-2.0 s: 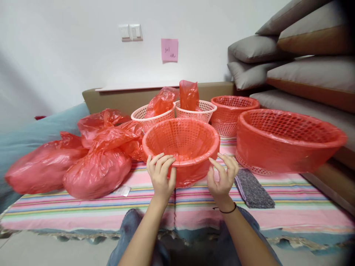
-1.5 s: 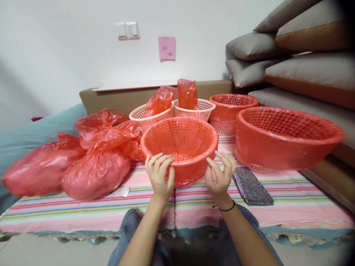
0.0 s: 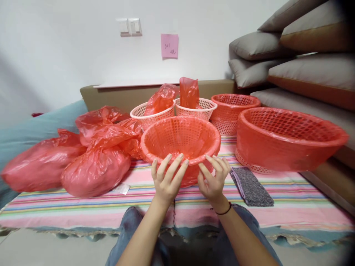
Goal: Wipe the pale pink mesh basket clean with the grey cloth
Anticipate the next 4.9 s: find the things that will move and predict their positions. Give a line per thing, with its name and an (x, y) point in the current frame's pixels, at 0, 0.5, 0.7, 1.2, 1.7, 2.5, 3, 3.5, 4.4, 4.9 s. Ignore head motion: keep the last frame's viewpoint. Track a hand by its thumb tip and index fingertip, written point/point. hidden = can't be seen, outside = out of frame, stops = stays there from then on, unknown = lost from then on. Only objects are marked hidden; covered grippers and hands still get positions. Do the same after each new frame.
left hand: (180, 169)/(188, 163) (171, 167)/(180, 164) (159, 163)/(166, 161) (145, 153)/(146, 155) (145, 162)/(146, 156) (162, 169)/(167, 166) (152, 166)/(160, 166) (147, 167)/(148, 163) (183, 172)/(188, 167) (167, 168)/(176, 168)
right hand: (202, 171)/(197, 165) (195, 178)/(192, 175) (204, 176)/(206, 171) (203, 176)/(205, 169) (197, 174)/(198, 171) (196, 179)/(194, 173) (197, 179)/(196, 174) (200, 176)/(202, 168) (199, 178)/(196, 174) (213, 169)/(209, 164)

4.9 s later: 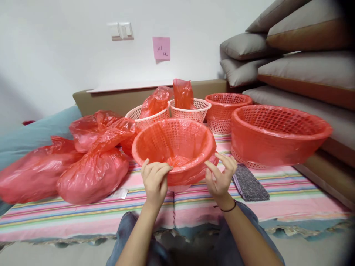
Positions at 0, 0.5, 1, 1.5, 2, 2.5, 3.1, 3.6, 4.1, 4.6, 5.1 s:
left hand: (164, 170)/(172, 169) (163, 174)/(165, 166) (186, 171)/(184, 164) (181, 169)/(183, 166) (160, 164)/(168, 165) (145, 163)/(149, 156) (173, 166)/(179, 162) (147, 158)/(140, 152) (146, 160)/(145, 159) (145, 166)/(145, 166) (169, 167)/(175, 162)
right hand: (209, 168)/(205, 163) (200, 174)/(197, 167) (197, 175)/(194, 168) (200, 173)/(201, 164) (203, 171)/(204, 162) (207, 162)/(220, 147) (207, 163)/(221, 147) (203, 167)/(217, 151) (195, 174)/(195, 165) (187, 175)/(186, 168) (188, 173)/(183, 167)

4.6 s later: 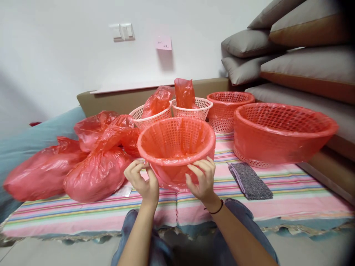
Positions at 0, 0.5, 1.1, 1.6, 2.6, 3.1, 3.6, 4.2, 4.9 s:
left hand: (148, 165)/(148, 164) (171, 165)/(177, 160) (172, 165)/(177, 163) (172, 165)/(178, 164) (152, 161)/(152, 159) (142, 160)/(140, 159) (147, 160)/(145, 157) (138, 166)/(138, 162) (172, 169)/(170, 163)
right hand: (189, 173)/(188, 166) (190, 171)/(185, 165) (196, 171)/(189, 162) (209, 162)/(207, 154) (211, 161)/(219, 148) (212, 156)/(211, 157) (212, 157)/(212, 157) (209, 162)/(215, 155) (211, 159)/(217, 154)

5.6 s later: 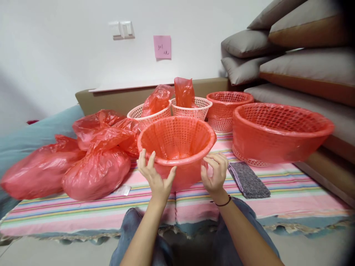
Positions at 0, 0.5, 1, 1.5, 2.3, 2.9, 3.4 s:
red mesh basket lined with a red bag: (177, 151) (176, 150) (177, 150) (177, 151) (176, 151) (176, 160) (178, 158)
left hand: (174, 165)/(155, 153) (172, 163)/(158, 153) (186, 169)/(181, 160) (184, 168)/(184, 158) (167, 166)/(175, 162) (139, 166)/(144, 162) (170, 178)/(167, 166)
right hand: (204, 166)/(203, 160) (195, 172)/(190, 164) (195, 172)/(191, 166) (193, 172)/(188, 166) (203, 166)/(199, 160) (213, 164)/(217, 157) (206, 175)/(206, 163)

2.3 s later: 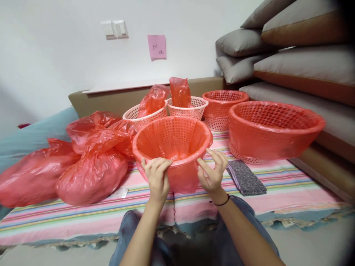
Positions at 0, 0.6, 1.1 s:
red mesh basket lined with a red bag: (172, 151) (173, 161) (174, 159)
left hand: (164, 167)/(171, 163) (134, 169)/(140, 164) (166, 179)/(163, 168)
right hand: (200, 166)/(195, 160) (210, 164)/(213, 156) (203, 175)/(202, 163)

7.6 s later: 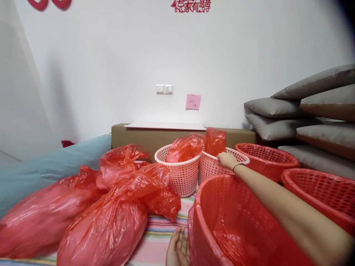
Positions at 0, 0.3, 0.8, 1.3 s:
pale pink mesh basket with a folded red bag: (219, 167) (221, 162) (242, 133) (219, 79)
right hand: (216, 164)/(218, 161) (220, 151)/(223, 149) (253, 112)/(254, 111) outside/(313, 20)

